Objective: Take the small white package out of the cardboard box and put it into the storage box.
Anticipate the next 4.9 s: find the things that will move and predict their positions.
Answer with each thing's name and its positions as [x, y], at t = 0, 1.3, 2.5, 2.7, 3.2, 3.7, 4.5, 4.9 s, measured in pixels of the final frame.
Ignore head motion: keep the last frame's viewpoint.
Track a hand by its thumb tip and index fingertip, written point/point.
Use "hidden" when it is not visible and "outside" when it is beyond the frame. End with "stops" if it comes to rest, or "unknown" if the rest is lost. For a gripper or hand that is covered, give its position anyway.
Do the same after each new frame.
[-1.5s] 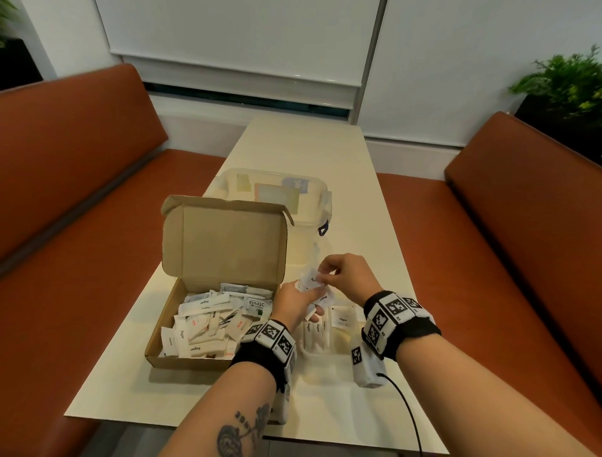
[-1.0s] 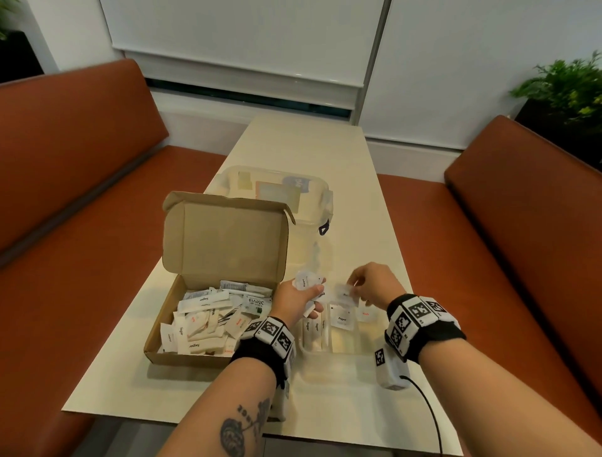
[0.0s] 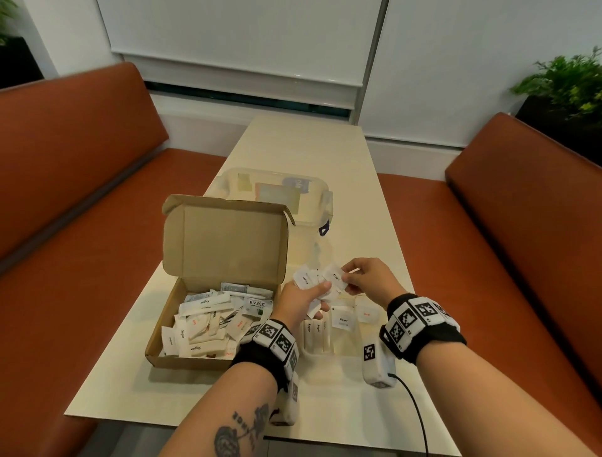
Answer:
small white packet: [336, 277] [348, 295] hidden hidden hidden hidden hidden hidden
left hand: [330, 284]/[327, 284] [314, 288]/[311, 287] [320, 289]/[319, 286] stops
right hand: [345, 276]/[342, 276] [356, 294]/[348, 286] [344, 329]/[339, 305] [336, 331]/[335, 305] [342, 330]/[341, 316] [342, 314]/[338, 308] [349, 304]/[349, 311] [349, 314]/[350, 321]

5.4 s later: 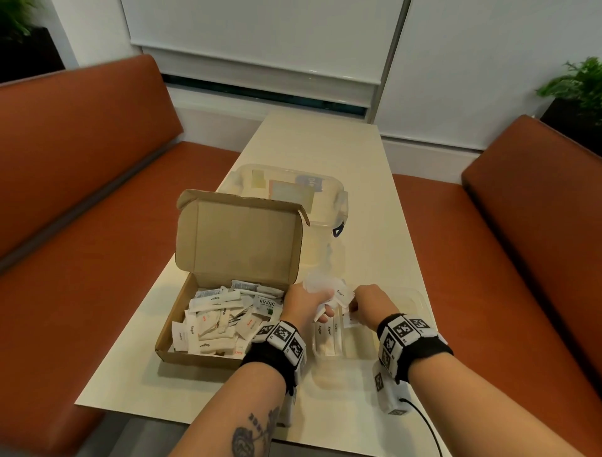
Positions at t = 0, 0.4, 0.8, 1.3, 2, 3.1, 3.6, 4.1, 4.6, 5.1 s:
small white packet: hidden hidden [350, 291] [351, 287] [350, 316] [353, 318] [353, 318] [353, 318] hidden hidden
small white packet: hidden hidden hidden hidden hidden [342, 282] [348, 287] [351, 284] [352, 314] [352, 318]
right hand: [356, 308]/[355, 310] [353, 306]/[350, 302] [364, 286]/[357, 286] [359, 289]/[360, 289] [359, 305]/[356, 306] [350, 280]/[352, 281] [350, 281]/[347, 277] [356, 285]/[359, 284] [358, 306]/[353, 307] [362, 306]/[357, 310]

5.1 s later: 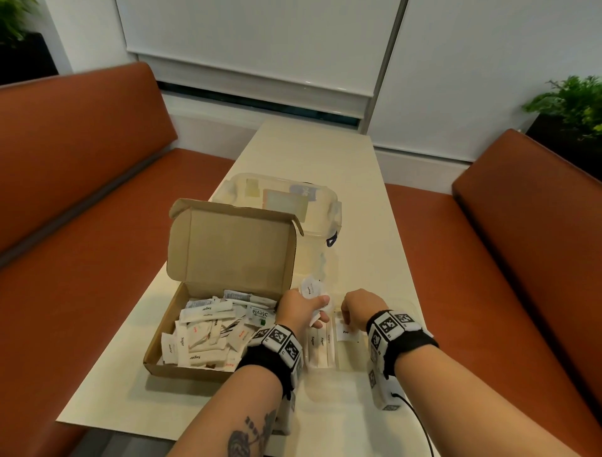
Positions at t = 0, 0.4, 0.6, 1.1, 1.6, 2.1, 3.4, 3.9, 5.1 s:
bunch of small white packets: [312, 291] [314, 291] [313, 291] [319, 292] [322, 301] [312, 293] [307, 296] [310, 293] [333, 321]
small white packet: hidden hidden hidden [336, 301] [348, 305] [350, 298] [338, 331] [340, 330] hidden
left hand: [326, 299]/[323, 302] [327, 300]/[322, 302] [327, 300]/[323, 303] [334, 299]/[330, 298] [338, 305]/[335, 303] [320, 295]/[322, 293] [304, 298]/[307, 304] [306, 296]/[308, 300] [352, 319]/[353, 315]
right hand: [355, 317]/[350, 320] [354, 321]/[351, 314] [354, 316]/[354, 313] [343, 291]/[341, 300] [351, 296]/[354, 295] [354, 304]/[356, 305] [347, 328]/[345, 320] [351, 319]/[346, 318] [358, 288]/[359, 289]

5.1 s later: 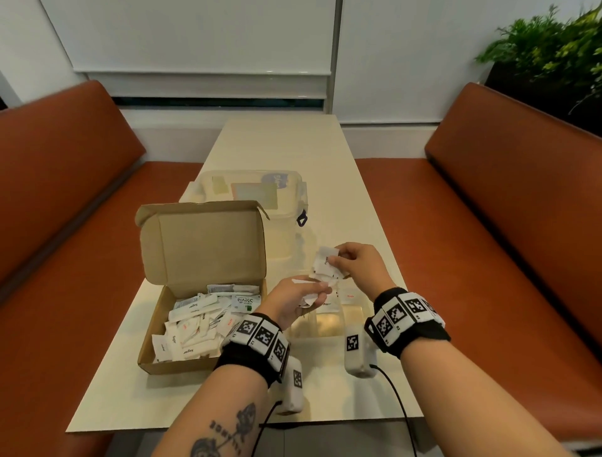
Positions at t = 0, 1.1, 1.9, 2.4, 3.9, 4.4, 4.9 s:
bunch of small white packets: [310, 292] [312, 283] [282, 279] [289, 276] [296, 285] [298, 283] [289, 282]
small white packet: [327, 261] [316, 267] [322, 300] [328, 302] stops
left hand: [327, 287]/[328, 283] [321, 276]/[326, 267] [291, 281]/[291, 270] [298, 277]/[298, 267] [312, 284]/[311, 275] [313, 279]/[310, 272] [300, 278]/[297, 265]
right hand: [329, 258]/[330, 259] [318, 266]/[321, 267] [331, 292]/[330, 295] [336, 298]/[335, 299] [319, 275]/[320, 281] [318, 277]/[323, 285] [333, 278]/[333, 284]

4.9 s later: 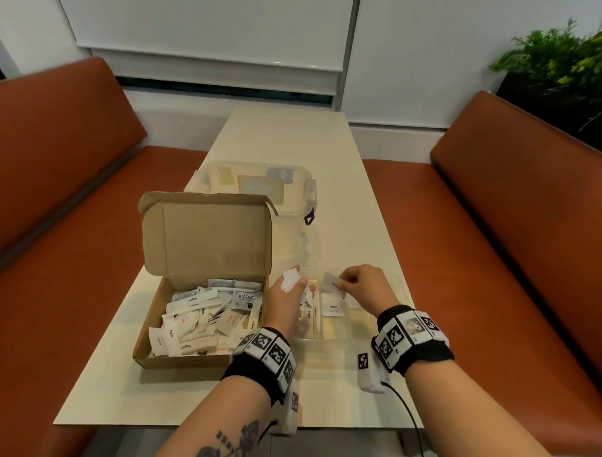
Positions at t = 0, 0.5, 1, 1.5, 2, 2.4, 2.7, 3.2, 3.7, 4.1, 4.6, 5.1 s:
bunch of small white packets: [293, 282] [293, 282] [293, 282] [293, 283] [291, 280] [289, 273] [287, 278] [296, 274] [290, 275] [290, 279] [292, 279] [307, 282]
small white packet: [332, 285] [329, 300] [329, 302] [330, 304] [333, 307] [333, 307] [333, 307] [333, 307] [333, 307] hidden hidden hidden
small white packet: hidden hidden hidden hidden hidden [307, 291] [323, 285] [323, 278] [330, 290] [330, 303] [330, 301] [334, 307]
left hand: [305, 278]/[302, 265] [304, 280]/[301, 265] [305, 280]/[302, 265] [305, 280]/[302, 265] [306, 276]/[305, 267] [309, 267]/[306, 258] [299, 275]/[301, 272] [312, 269]/[313, 274] [302, 265]/[310, 267] [299, 266]/[306, 267] [304, 268]/[309, 269] [303, 259]/[320, 270]
right hand: [339, 281]/[338, 286] [340, 296]/[334, 298] [336, 306]/[333, 297] [335, 305]/[335, 293] [320, 288]/[330, 290] [301, 301]/[308, 281] [328, 275]/[330, 276] [332, 275]/[338, 270] [334, 286]/[335, 290] [335, 301]/[337, 303] [339, 303]/[339, 299] [305, 289]/[307, 268]

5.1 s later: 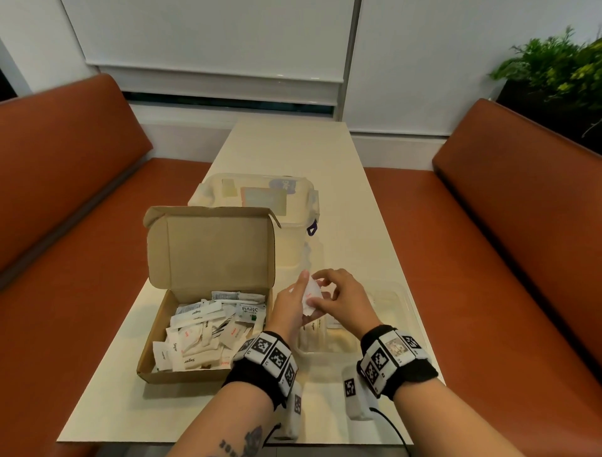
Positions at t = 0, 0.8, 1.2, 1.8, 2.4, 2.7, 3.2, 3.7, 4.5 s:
bunch of small white packets: [310, 294] [313, 298] [320, 302] [315, 296] [317, 298] [318, 298] [318, 297] [316, 292] [322, 296]
small white packet: hidden [328, 306] [343, 306] [375, 292] [358, 310] [358, 310] [360, 311] [360, 311] hidden
small white packet: hidden hidden hidden hidden hidden hidden hidden [341, 290] [344, 302]
left hand: [306, 271]/[324, 282] [319, 291]/[323, 289] [333, 305]/[333, 299] [321, 298]/[320, 286] [323, 299]/[324, 287] [324, 299]/[327, 287] [324, 297]/[326, 285] [328, 290]/[330, 283] [337, 300]/[337, 288]
right hand: [309, 301]/[310, 280] [322, 297]/[334, 293] [336, 295]/[349, 290] [381, 298]/[381, 289] [365, 309]/[364, 309] [363, 308]/[366, 307] [355, 296]/[363, 295] [355, 279]/[354, 281] [347, 296]/[349, 298]

